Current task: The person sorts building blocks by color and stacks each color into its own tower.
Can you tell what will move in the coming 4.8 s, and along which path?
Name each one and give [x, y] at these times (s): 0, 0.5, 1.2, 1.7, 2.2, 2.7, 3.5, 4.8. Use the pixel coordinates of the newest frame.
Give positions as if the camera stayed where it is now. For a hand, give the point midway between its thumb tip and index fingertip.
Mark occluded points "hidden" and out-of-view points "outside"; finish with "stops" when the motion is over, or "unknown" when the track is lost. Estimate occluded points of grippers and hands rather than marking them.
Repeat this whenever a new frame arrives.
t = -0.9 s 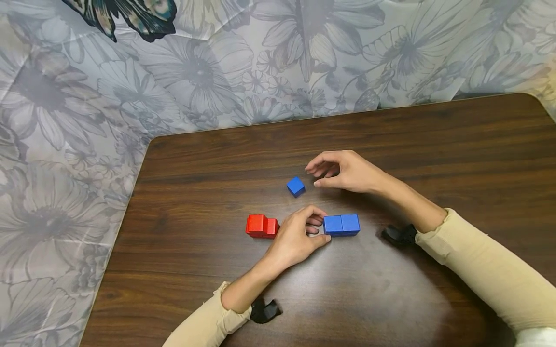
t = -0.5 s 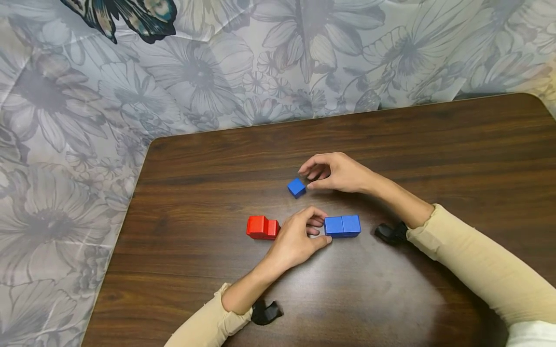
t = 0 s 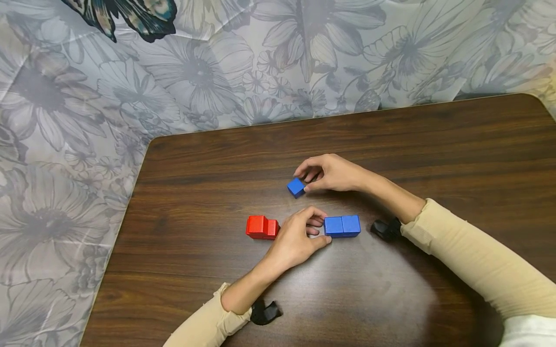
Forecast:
blue cube block: [296, 187] [297, 187] [297, 187] [304, 184] [319, 190] [329, 195] [343, 211] [343, 221]
right hand: [308, 183] [308, 187] [309, 185] [317, 182] [332, 189] [344, 195] [358, 213] [358, 221]

